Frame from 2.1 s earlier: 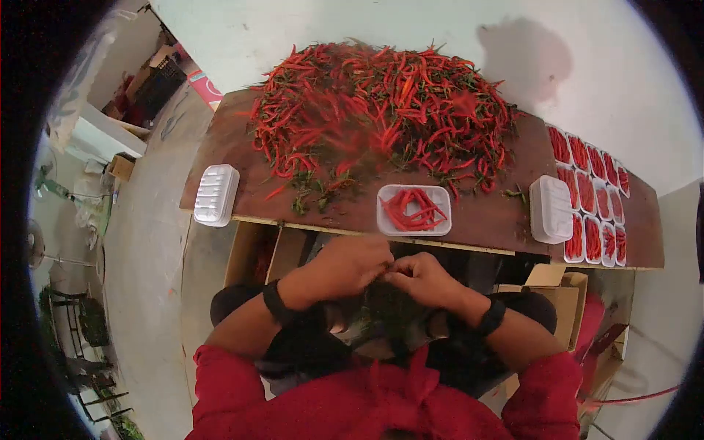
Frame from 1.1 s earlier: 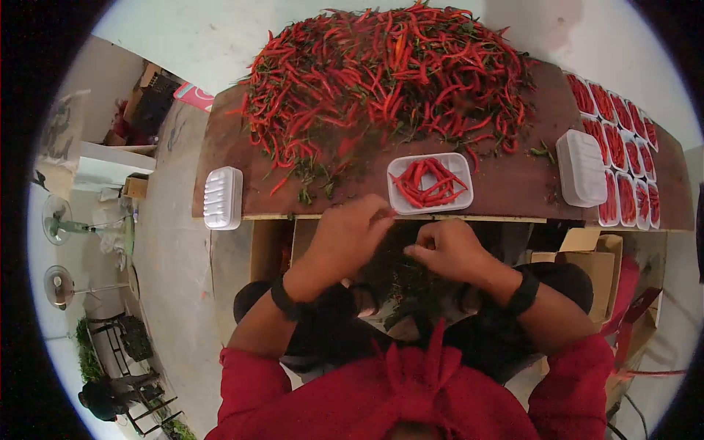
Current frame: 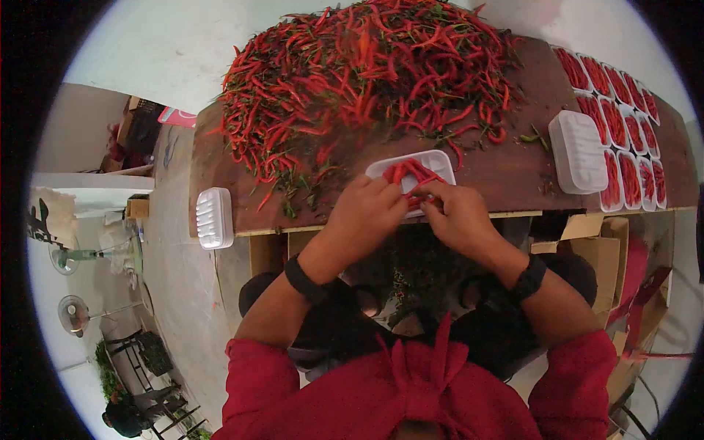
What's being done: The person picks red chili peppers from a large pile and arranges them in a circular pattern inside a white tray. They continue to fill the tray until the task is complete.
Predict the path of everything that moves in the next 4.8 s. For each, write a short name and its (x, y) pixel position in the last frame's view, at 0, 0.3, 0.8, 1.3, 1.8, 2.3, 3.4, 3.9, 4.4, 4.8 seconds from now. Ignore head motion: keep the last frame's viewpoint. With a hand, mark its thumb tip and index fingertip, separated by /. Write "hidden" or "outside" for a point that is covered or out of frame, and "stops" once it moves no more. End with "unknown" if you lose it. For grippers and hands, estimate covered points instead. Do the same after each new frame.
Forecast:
curved red chili pepper: hidden hidden hidden hidden hidden hidden (415, 188) (406, 174) (415, 173) (413, 171)
left hand: (390, 214)/(398, 204) (389, 211)/(400, 201) (384, 207)/(387, 202) (386, 209)/(393, 200) (381, 206)/(388, 200) (320, 172)/(317, 166) (417, 199)/(421, 175) (394, 178)/(395, 162) (404, 176)/(405, 166) (402, 174)/(405, 162)
right hand: (427, 204)/(420, 190) (427, 205)/(416, 190) (422, 206)/(412, 192) (424, 206)/(417, 190) (427, 202)/(421, 186) (473, 146)/(474, 133) (428, 184)/(431, 200) (434, 169)/(431, 172) (434, 182)/(434, 172) (423, 180)/(423, 171)

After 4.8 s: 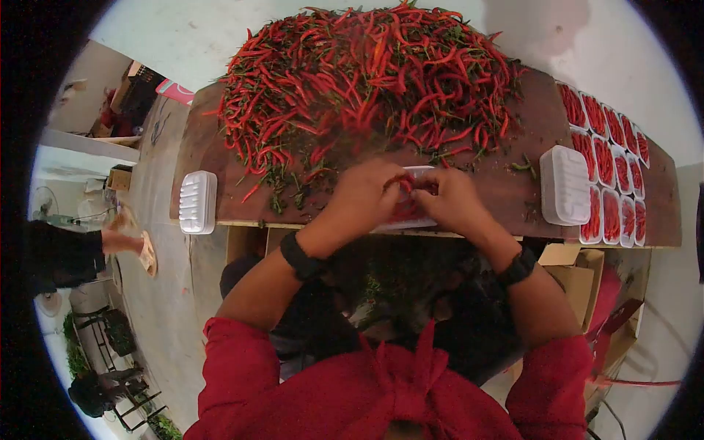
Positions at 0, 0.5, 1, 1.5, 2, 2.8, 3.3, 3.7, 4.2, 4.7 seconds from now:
left hand: (397, 186)/(401, 175) (391, 186)/(388, 172) (393, 187)/(393, 173) (395, 189)/(394, 179) (395, 191)/(398, 176) (389, 192)/(397, 179) (389, 193)/(397, 179) (388, 191)/(404, 176) (384, 193)/(400, 177) (389, 203)/(400, 190)

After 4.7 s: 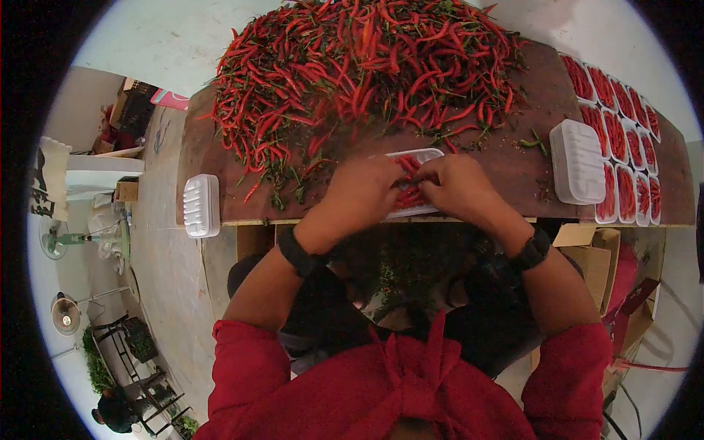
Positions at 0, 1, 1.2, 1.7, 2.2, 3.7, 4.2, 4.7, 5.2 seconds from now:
slender red chili pepper: hidden hidden hidden hidden hidden (303, 130) (369, 198) (373, 202) (373, 208)
left hand: (392, 191)/(403, 176) (386, 177)/(391, 162) (387, 175)/(392, 162) (350, 157)/(349, 145) (275, 164)/(274, 156) (297, 147)/(294, 122) (357, 207)/(372, 164) (365, 226)/(378, 179) (368, 230)/(383, 189)
right hand: (425, 183)/(417, 175) (430, 176)/(425, 167) (425, 175)/(420, 164) (435, 180)/(434, 171) (398, 261)/(401, 252) (409, 227)/(413, 221) (394, 212)/(392, 204) (384, 204)/(387, 201) (382, 217)/(390, 212)

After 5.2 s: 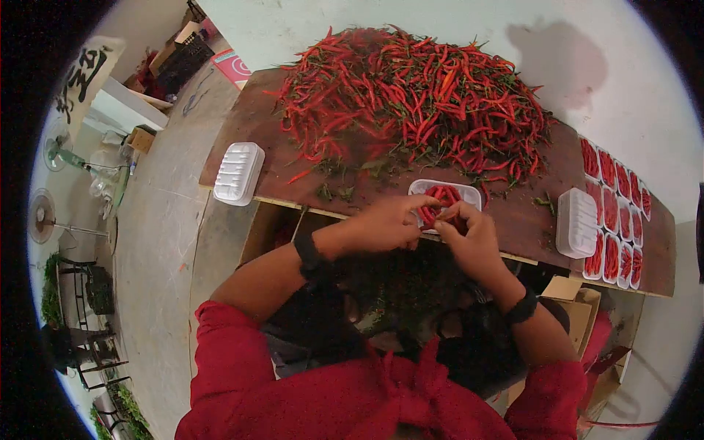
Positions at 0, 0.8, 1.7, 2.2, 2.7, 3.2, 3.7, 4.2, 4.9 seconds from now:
slender red chili pepper: (428, 217) (471, 235) hidden hidden hidden hidden hidden hidden hidden
small red chili pepper: hidden hidden (393, 132) (422, 206) (435, 212) stops
left hand: (419, 233)/(436, 205) (371, 161)/(365, 150) (384, 156)/(387, 149) (411, 199)/(415, 192) (377, 194)/(376, 182) (413, 194)/(420, 179) (432, 194)/(439, 186) (437, 191)/(441, 186) (438, 191)/(440, 186)
right hand: (436, 224)/(441, 223) (471, 205)/(468, 222) (452, 217)/(451, 225) (426, 224)/(422, 224) (453, 232)/(453, 232) (468, 208)/(469, 206) (461, 210)/(466, 210) (465, 201)/(468, 199) (464, 204)/(469, 204)

